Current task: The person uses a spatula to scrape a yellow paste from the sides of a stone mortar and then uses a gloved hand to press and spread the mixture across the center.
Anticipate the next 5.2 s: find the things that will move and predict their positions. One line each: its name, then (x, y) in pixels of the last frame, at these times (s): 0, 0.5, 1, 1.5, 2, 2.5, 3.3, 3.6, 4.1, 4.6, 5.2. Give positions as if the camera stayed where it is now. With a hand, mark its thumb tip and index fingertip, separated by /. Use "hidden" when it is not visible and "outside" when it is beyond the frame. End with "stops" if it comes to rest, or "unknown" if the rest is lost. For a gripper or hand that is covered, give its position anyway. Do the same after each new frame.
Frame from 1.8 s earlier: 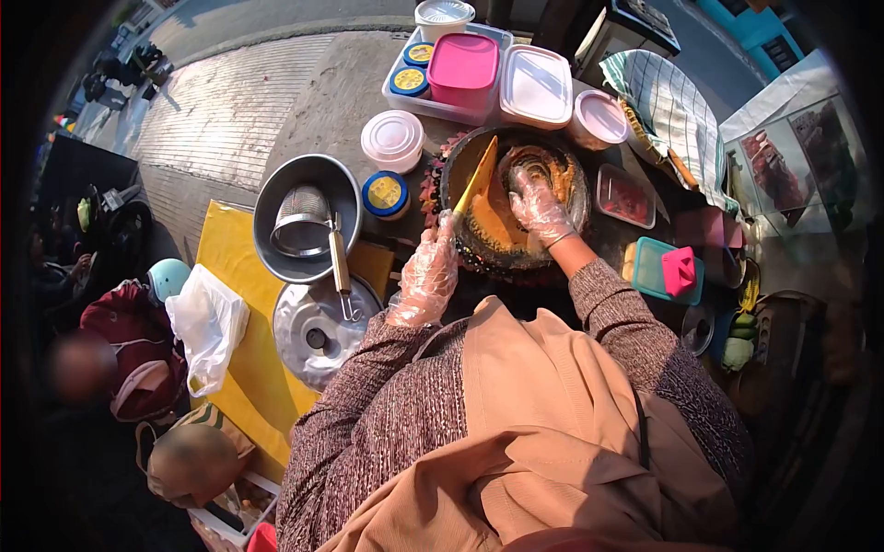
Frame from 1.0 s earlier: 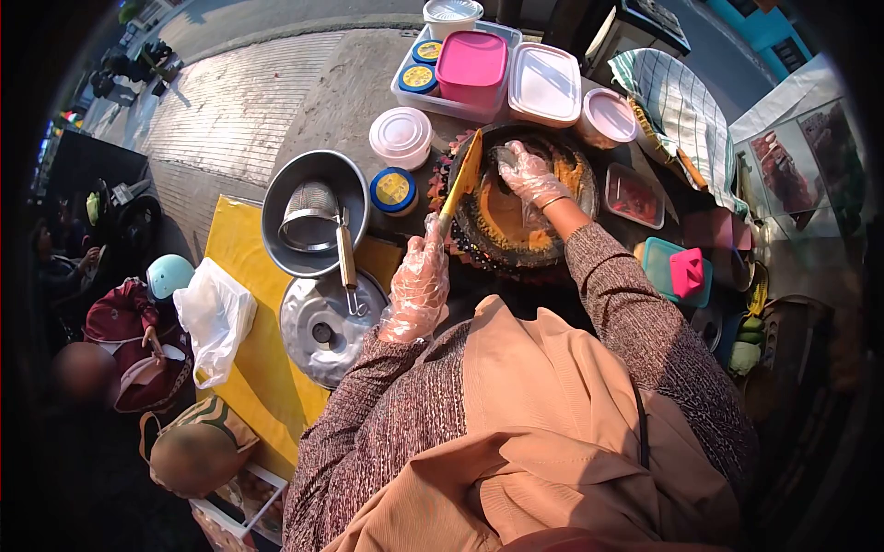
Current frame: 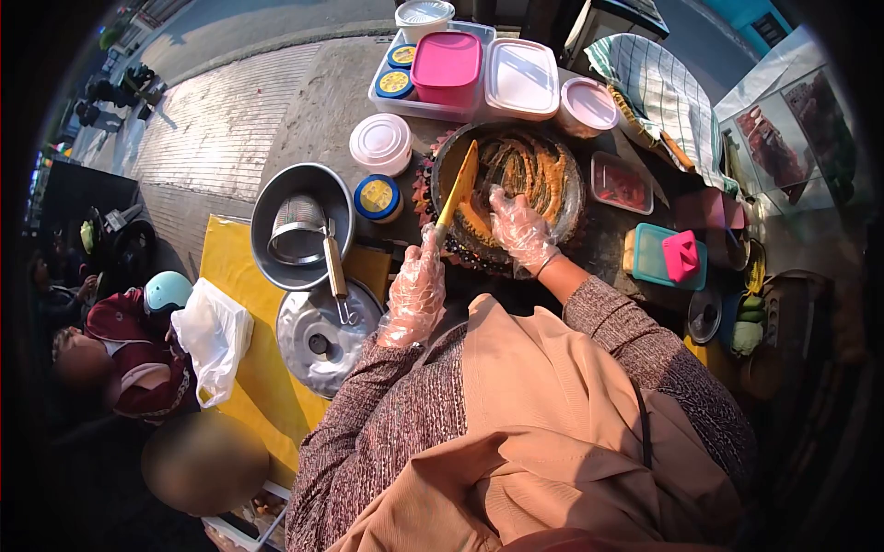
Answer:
yellow spatula: (456, 195) (466, 193) (462, 193) (466, 192) (459, 194) (449, 197) (446, 194) (449, 193) (446, 189) (462, 188) (466, 162)
dark stone pestle: (500, 203) (517, 172) (527, 150) (552, 153) (555, 199) (522, 227) (519, 210) (508, 150) (497, 151) (513, 187) (542, 204)
left hand: (436, 264)/(433, 227) (444, 260)/(440, 225) (440, 260)/(440, 224) (442, 261)/(441, 222) (437, 266)/(434, 227) (427, 270)/(425, 231) (427, 267)/(421, 227) (427, 266)/(422, 225) (428, 261)/(424, 224) (442, 257)/(437, 223) (443, 227)/(442, 192)
right hand: (495, 215)/(495, 185) (514, 187)/(520, 164) (523, 156)/(527, 133) (551, 160)/(552, 136) (547, 201)/(552, 177) (522, 235)/(524, 207) (515, 217)/(522, 191) (504, 150)/(514, 135) (493, 151)/(505, 137) (512, 198)/(516, 172) (541, 217)/(547, 188)

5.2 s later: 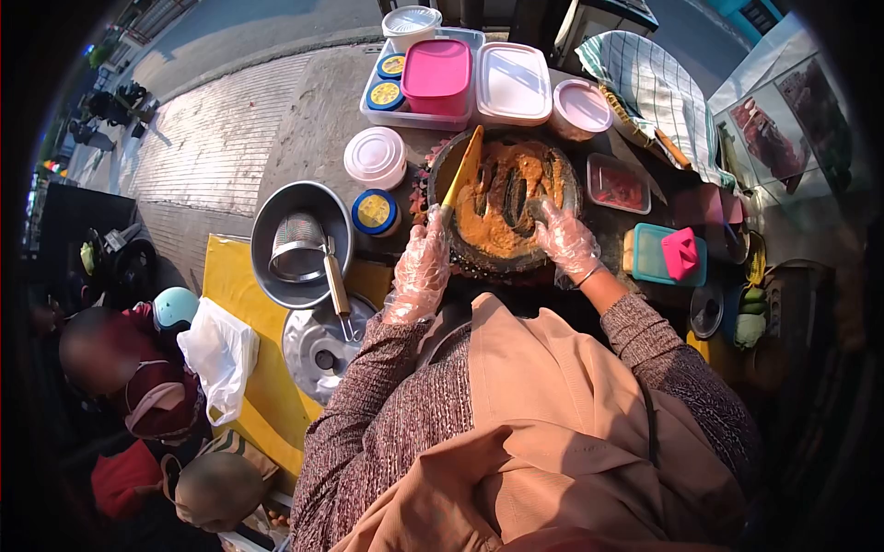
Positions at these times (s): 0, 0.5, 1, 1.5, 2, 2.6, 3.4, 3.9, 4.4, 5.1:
yellow spatula: (461, 175) (479, 203) (443, 203) (453, 207) (454, 211) (458, 217) (456, 207) (445, 195) (452, 209) (443, 215)
dark stone pestle: (539, 211) (550, 174) (517, 150) (534, 170) (500, 201) (507, 201) (539, 199) (528, 155) (541, 177) (494, 199)
left hand: (442, 241)/(438, 206) (458, 278)/(455, 239) (427, 280)/(421, 238) (432, 277)/(430, 239) (432, 286)/(429, 248) (435, 284)/(433, 248) (435, 279)/(431, 241) (427, 275)/(423, 235) (433, 283)/(431, 242) (426, 281)/(422, 244)
right hand: (539, 223)/(543, 194) (542, 183)/(554, 162) (514, 152)/(523, 132) (529, 171)/(534, 151) (500, 211)/(504, 188) (505, 212)/(507, 187) (534, 207)/(545, 181) (522, 159)/(534, 140) (536, 181)/(545, 159) (490, 208)/(493, 183)

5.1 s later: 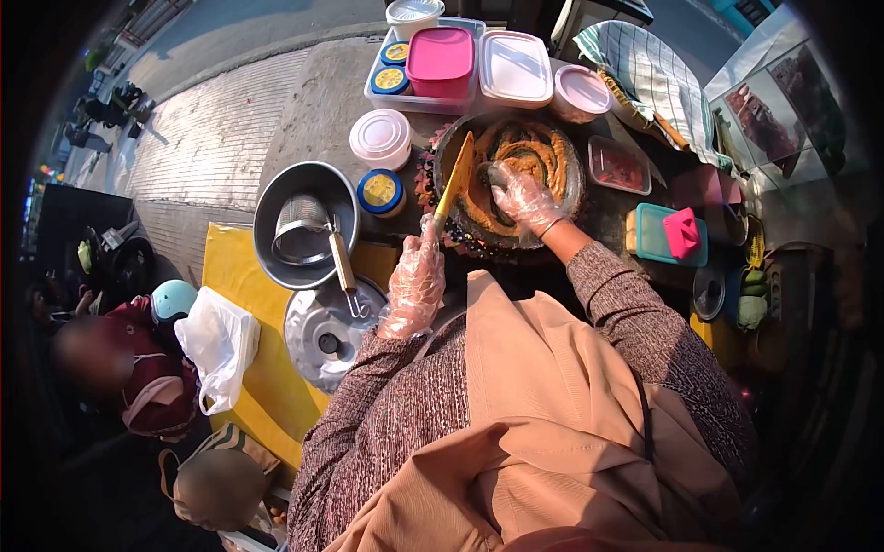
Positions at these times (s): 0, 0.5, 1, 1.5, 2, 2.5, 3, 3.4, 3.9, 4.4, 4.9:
yellow spatula: (452, 188) (460, 191) (459, 190) (458, 189) (461, 184) (459, 187) (465, 190) (472, 186) (472, 188) (495, 190) (506, 198)
dark stone pestle: (500, 177) (533, 157) (523, 145) (523, 173) (511, 194) (536, 179) (553, 217) stops
blue plastic ladle: hidden hidden hidden hidden hidden hidden (736, 212) (723, 201) (739, 200) (670, 165) (604, 166)
left hand: (435, 255)/(431, 216) (441, 260)/(437, 221) (440, 261)/(438, 224) (441, 263)/(436, 224) (446, 256)/(441, 214) (438, 256)/(434, 216) (442, 255)/(441, 217) (451, 255)/(451, 218) (453, 256)/(453, 219) (468, 261)/(472, 224) (477, 265)/(484, 229)
right hand: (496, 185)/(498, 162) (530, 162)/(538, 145) (517, 152)/(525, 132) (521, 183)/(527, 158) (509, 205)/(514, 180) (535, 191)/(540, 165) (636, 203)/(651, 200) (721, 192)/(719, 193) (749, 205)/(750, 207) (714, 195)/(703, 182) (640, 191)/(632, 182)

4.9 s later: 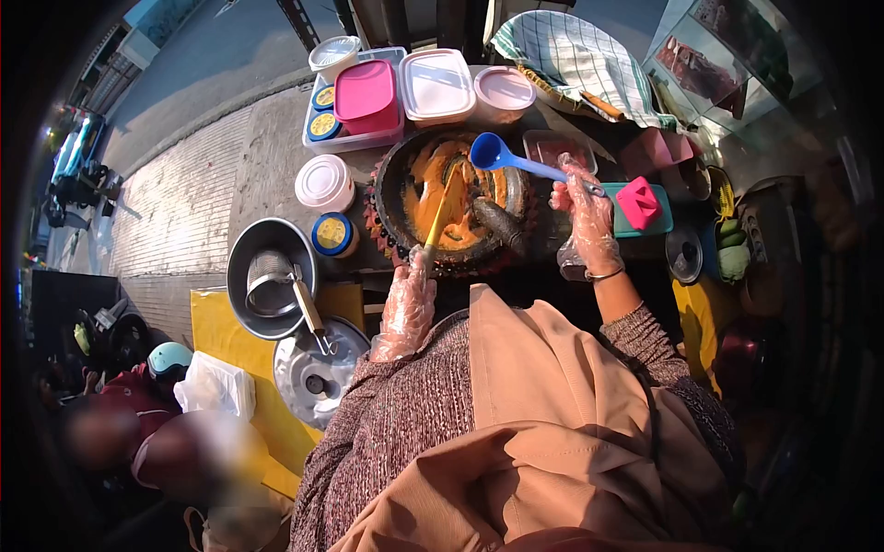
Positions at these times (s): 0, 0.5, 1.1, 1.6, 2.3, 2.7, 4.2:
yellow spatula: (441, 215) (396, 216) (402, 183) (442, 202) (398, 221) (396, 216) (405, 204)
dark stone pestle: (499, 222) (499, 222) (499, 222) (494, 215) (472, 172) (468, 170) (453, 207)
blue plastic ladle: (514, 160) (682, 150) hidden hidden hidden hidden hidden
left hand: (428, 284)/(424, 250) (390, 290)/(379, 252) (389, 241)/(384, 213) (417, 260)/(418, 229) (396, 288)/(386, 254) (395, 285)/(384, 250) (404, 268)/(391, 237)
right hand: (570, 174)/(561, 167) (694, 147)/(699, 140) (582, 205)/(602, 181) (497, 230)/(501, 197) (467, 173)/(472, 153) (465, 174)/(470, 158) (453, 211)/(454, 187)

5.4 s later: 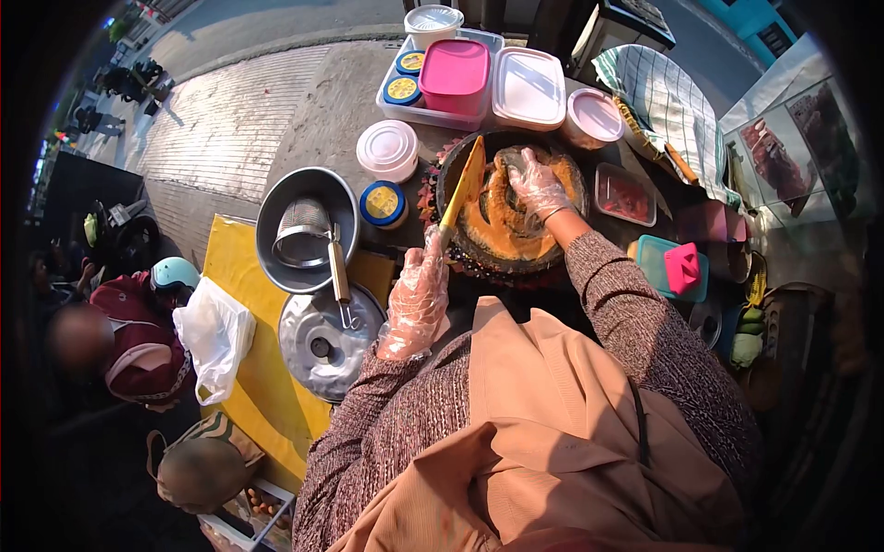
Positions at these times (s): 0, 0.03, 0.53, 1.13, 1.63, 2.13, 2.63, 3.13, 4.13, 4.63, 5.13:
yellow spatula: (460, 193) (459, 192) (448, 194) (466, 212) (458, 210) (459, 210) (463, 211) (449, 216) (440, 202) (457, 205) (451, 207)
dark stone pestle: (515, 163) (511, 173) (483, 213) (518, 192) (522, 160) (545, 158) (566, 187) (544, 238) (489, 205) (513, 181) (507, 160)
left hand: (434, 269)/(441, 230) (433, 269)/(439, 229) (428, 270)/(429, 229) (442, 279)/(443, 245) (441, 279)/(438, 243) (440, 281)/(439, 244) (441, 281)/(440, 244) (430, 282)/(429, 246) (425, 269)/(422, 239) (434, 274)/(433, 239) (433, 276)/(430, 244)
right hand: (516, 172)/(527, 153) (507, 179)/(518, 159) (486, 220)/(488, 196) (515, 195)/(527, 176) (519, 163)/(533, 148) (543, 163)/(548, 142) (564, 191)/(569, 166) (541, 241)/(552, 218) (487, 215)/(491, 188) (509, 180)/(521, 162) (505, 160)/(518, 148)

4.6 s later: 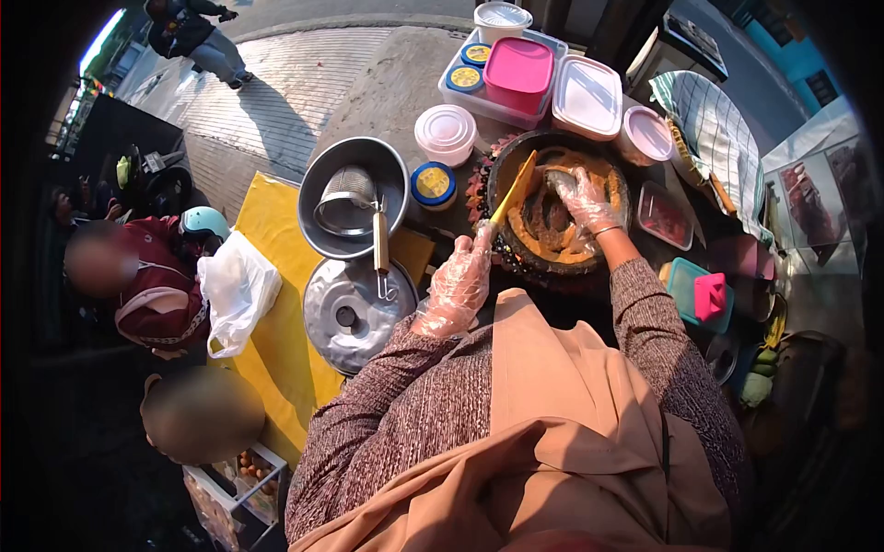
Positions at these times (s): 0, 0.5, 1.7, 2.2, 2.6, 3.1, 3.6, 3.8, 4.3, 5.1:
yellow spatula: (511, 195) (505, 196) (509, 200) (509, 197) (510, 196) (513, 196) (511, 196) (508, 195) (523, 205) (502, 246)
dark stone pestle: (564, 184) (560, 163) (579, 177) (580, 162) (582, 173) (570, 172) (552, 178) (570, 176) (596, 232) (597, 248)
left hand: (479, 259)/(484, 224) (476, 262)/(479, 229) (484, 262)/(489, 224) (486, 268)/(486, 234) (479, 259)/(485, 224) (483, 260)/(489, 229) (483, 262)/(486, 227) (482, 256)/(485, 223) (497, 258)/(495, 244) (431, 302)/(426, 297)
right hand: (560, 182)/(573, 167) (559, 162)/(572, 153) (579, 177)/(589, 160) (572, 156)/(581, 149) (578, 171)/(590, 156) (570, 170)/(583, 157) (549, 184)/(556, 165) (564, 182)/(574, 163) (597, 248)/(612, 228) (589, 289)/(597, 272)

